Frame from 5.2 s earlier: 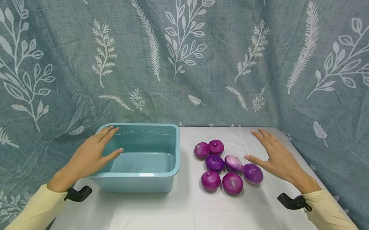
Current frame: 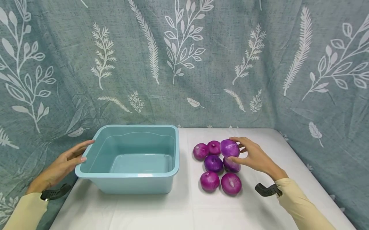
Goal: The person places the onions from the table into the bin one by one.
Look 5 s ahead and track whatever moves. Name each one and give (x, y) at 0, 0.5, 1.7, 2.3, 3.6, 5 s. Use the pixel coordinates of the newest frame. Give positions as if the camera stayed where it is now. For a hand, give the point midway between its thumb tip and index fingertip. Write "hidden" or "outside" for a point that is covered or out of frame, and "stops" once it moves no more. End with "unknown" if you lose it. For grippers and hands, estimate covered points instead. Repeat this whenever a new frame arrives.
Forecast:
violet onion with pale underside: (229, 149) (212, 144) (181, 141) (169, 144) (148, 168) (148, 168)
right hand: (232, 148) (215, 144) (184, 140) (174, 144) (225, 156) (235, 161)

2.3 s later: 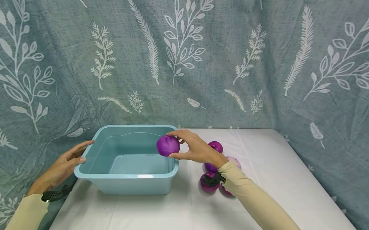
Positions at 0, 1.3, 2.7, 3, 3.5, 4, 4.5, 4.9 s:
violet onion with pale underside: (168, 146) (147, 170) stops
white and dark purple onion: (232, 164) (232, 164) (232, 164) (233, 164) (235, 162) (235, 157) (228, 152) (221, 148)
right hand: (173, 145) (226, 157) (235, 162) (235, 163) (237, 161) (237, 155) (230, 151) (224, 148)

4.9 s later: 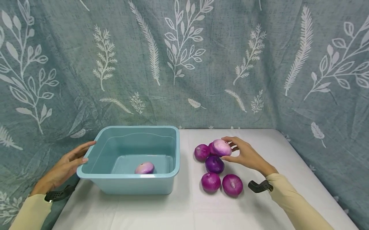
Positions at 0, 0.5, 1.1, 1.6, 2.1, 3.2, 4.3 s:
white and dark purple onion: (221, 148) (211, 144) (198, 140) (189, 139) (179, 139) (153, 164) (153, 164)
right hand: (225, 148) (214, 145) (202, 140) (194, 139) (184, 139) (194, 146) (234, 172)

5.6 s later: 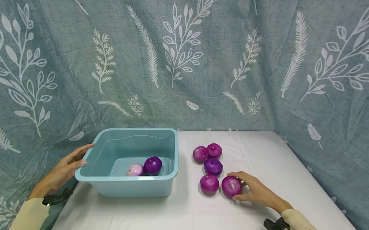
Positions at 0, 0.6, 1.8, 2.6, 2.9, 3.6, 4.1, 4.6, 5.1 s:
large magenta onion: (232, 187) (232, 179) (215, 164) (196, 154) (191, 152) (179, 148) (169, 152) (161, 173) (161, 173)
right hand: (232, 183) (232, 177) (217, 161) (200, 153) (194, 151) (183, 147) (174, 150) (180, 151) (205, 152)

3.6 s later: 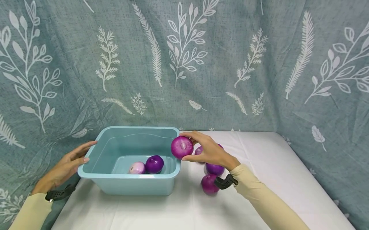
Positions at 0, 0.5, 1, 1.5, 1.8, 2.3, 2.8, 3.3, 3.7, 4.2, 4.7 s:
large magenta onion: (182, 148) (172, 151) (163, 172) stops
dark purple onion: (214, 167) (214, 167) (214, 167) (214, 167) (214, 167) (214, 167) (214, 167) (216, 167) (218, 166) (220, 161) (216, 156)
right hand: (186, 146) (176, 149) (182, 151) (207, 151) (218, 156) (222, 163) (220, 164) (220, 164) (222, 163) (224, 159) (220, 155)

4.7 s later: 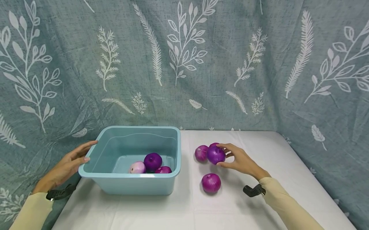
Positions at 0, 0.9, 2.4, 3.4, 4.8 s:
dark purple onion: (216, 155) (202, 147) (176, 140) (167, 157) (167, 157)
right hand: (220, 154) (207, 146) (183, 141) (199, 154) (215, 179)

